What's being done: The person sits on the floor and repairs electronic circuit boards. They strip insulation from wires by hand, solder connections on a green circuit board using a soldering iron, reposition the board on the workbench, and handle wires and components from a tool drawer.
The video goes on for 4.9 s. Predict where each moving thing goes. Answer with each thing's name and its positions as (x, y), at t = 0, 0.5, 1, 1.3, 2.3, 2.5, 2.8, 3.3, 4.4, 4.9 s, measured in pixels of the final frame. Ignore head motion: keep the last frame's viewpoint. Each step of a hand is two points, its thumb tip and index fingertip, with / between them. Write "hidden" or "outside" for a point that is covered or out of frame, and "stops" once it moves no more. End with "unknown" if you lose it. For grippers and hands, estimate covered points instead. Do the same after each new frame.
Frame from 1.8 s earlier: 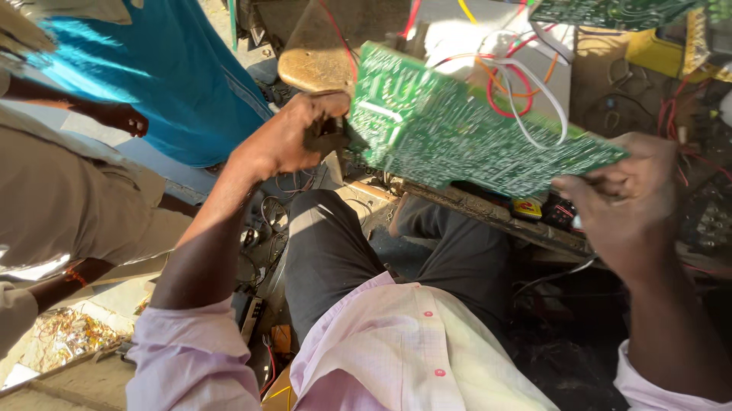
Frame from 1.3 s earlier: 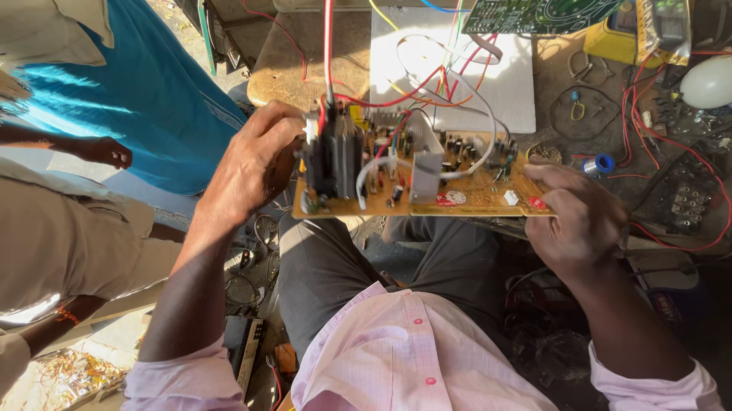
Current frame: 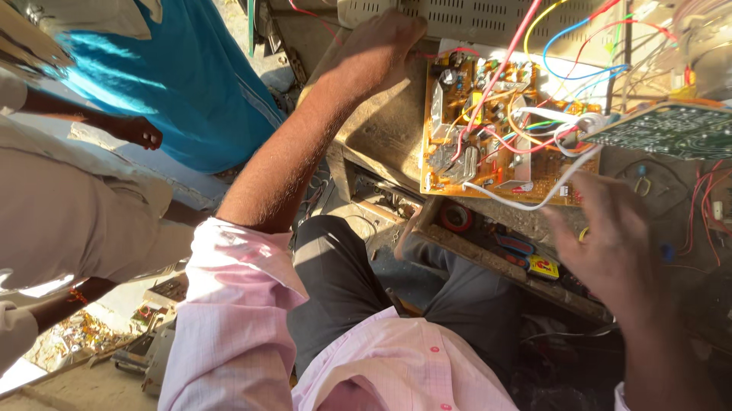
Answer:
large circuit board, green and orange sides: (509, 131) (504, 117) (505, 120) (524, 125) (525, 120) (523, 121) (520, 130) (510, 139) (515, 125) (515, 125)
grey power cord: hidden hidden hidden hidden (365, 122) (365, 122) (365, 122) (365, 122) (363, 113) (387, 108)
left hand: (409, 54)/(417, 32) (429, 18)/outside (424, 38)/outside (441, 33)/outside (429, 78)/(432, 16) (440, 145)/(424, 106) (454, 198)/(426, 154) (428, 218)/(399, 179) (280, 14)/(276, 27) outside
right hand: (559, 211)/(575, 178) (502, 174)/(510, 148) (506, 176)/(517, 160) (520, 186)/(534, 170) (514, 176)/(532, 159) (535, 189)/(578, 164) (542, 196)/(579, 176) (522, 210)/(563, 180) (637, 208)/(657, 190) (683, 257)/(692, 247)

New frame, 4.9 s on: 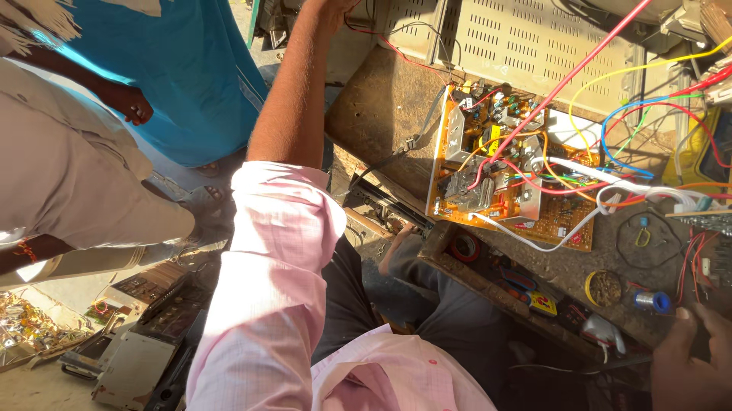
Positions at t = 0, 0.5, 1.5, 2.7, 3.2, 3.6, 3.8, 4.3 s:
wooden tool drawer: (526, 288) (526, 288) (526, 288) (526, 288) (526, 288) (526, 288) (518, 312) (524, 322)
grey power cord: (409, 145) (424, 153) hidden hidden (388, 245) stops
left hand: (352, 2)/(342, 5) (315, 12)/(306, 14) unknown
right hand: (683, 330)/(692, 322) (674, 339)/(672, 332) (675, 355)/(671, 347) outside outside outside outside/(589, 407) (553, 405)/(568, 399)

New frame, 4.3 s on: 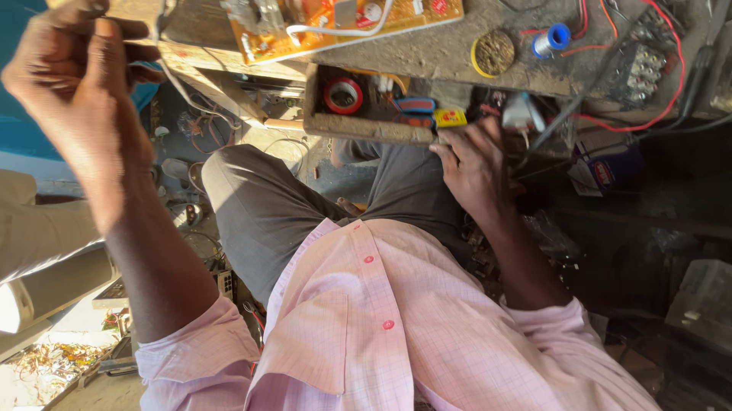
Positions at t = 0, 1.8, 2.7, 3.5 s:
wooden tool drawer: (435, 108) (383, 78) (449, 89) (454, 95)
left hand: (109, 20)/(110, 16) (262, 126)/(114, 42) (408, 139)/(383, 100) (403, 135)/(380, 104)

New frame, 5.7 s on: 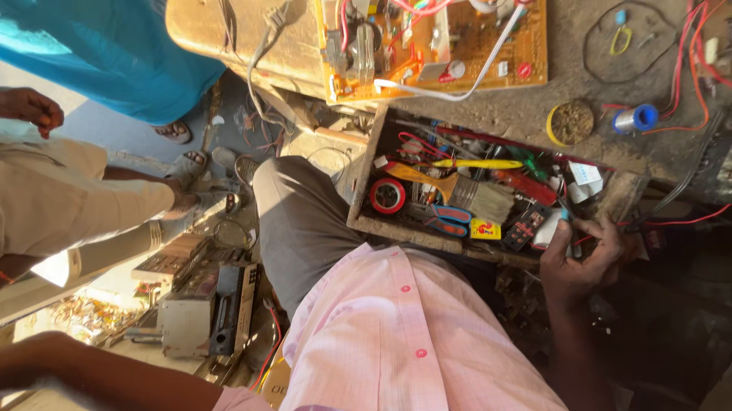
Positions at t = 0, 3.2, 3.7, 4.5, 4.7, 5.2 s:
orange and red wire bundle: hidden hidden hidden (651, 311) (577, 282) (552, 206)
left hand: outside (149, 208)/(155, 211) (293, 215)/(285, 212) (489, 306)/(493, 228) (482, 287)/(496, 265) (423, 230)/(431, 201)

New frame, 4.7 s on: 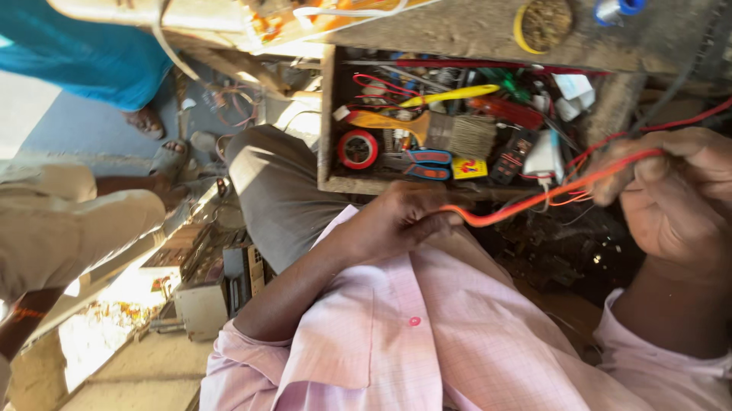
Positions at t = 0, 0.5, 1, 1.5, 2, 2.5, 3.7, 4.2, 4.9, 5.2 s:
orange and red wire bundle: (543, 196) (521, 97) (518, 91) (419, 114) (450, 95) stops
red and black wire with white connector: hidden hidden hidden hidden (461, 158) (406, 136) (403, 91) (377, 81) outside outside
left hand: (454, 222)/(467, 196) (391, 173)/(392, 140) (358, 170)/(333, 140) (320, 148)/(319, 138) (319, 186)/(280, 141) (360, 143)/(361, 131) (413, 100)/(407, 88) (388, 81)/(394, 58) outside outside
right hand: (657, 167)/(648, 147) (408, 129)/(397, 107) (360, 142)/(357, 137) (409, 159)/(402, 145) (478, 154)/(470, 144) (495, 145)/(474, 127) (446, 111)/(425, 70) (429, 56)/(382, 41) outside outside

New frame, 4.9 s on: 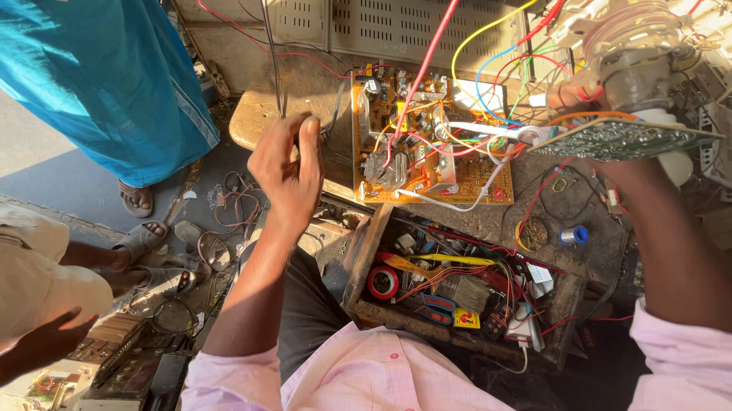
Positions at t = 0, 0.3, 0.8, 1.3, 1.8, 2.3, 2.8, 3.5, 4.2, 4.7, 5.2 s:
red and black wire with white connector: (540, 192) (494, 85) (409, 38) (394, 44) (402, 40) (421, 61) (438, 114) (477, 91) (340, 80) (367, 191) (353, 248)
left hand: (311, 121)/(310, 124) (310, 90)/(305, 109) (319, 76)/(308, 82) (322, 78)/(312, 81) (329, 75)/(317, 82) (351, 96)/(339, 99) (334, 104)/(318, 82) (434, 93)/(432, 54) (234, 34)/(240, 62) (297, 231)/(310, 225) (301, 310)/(308, 284)
right hand: (553, 119)/(559, 99) (454, 62)/(453, 58) (395, 50)/(397, 46) (389, 52)/(388, 46) (390, 57)/(395, 50) (417, 71)/(417, 61) (541, 130)/(532, 118) (520, 80)/(516, 70) (592, 167)/(583, 155) (517, 348)/(514, 329) outside

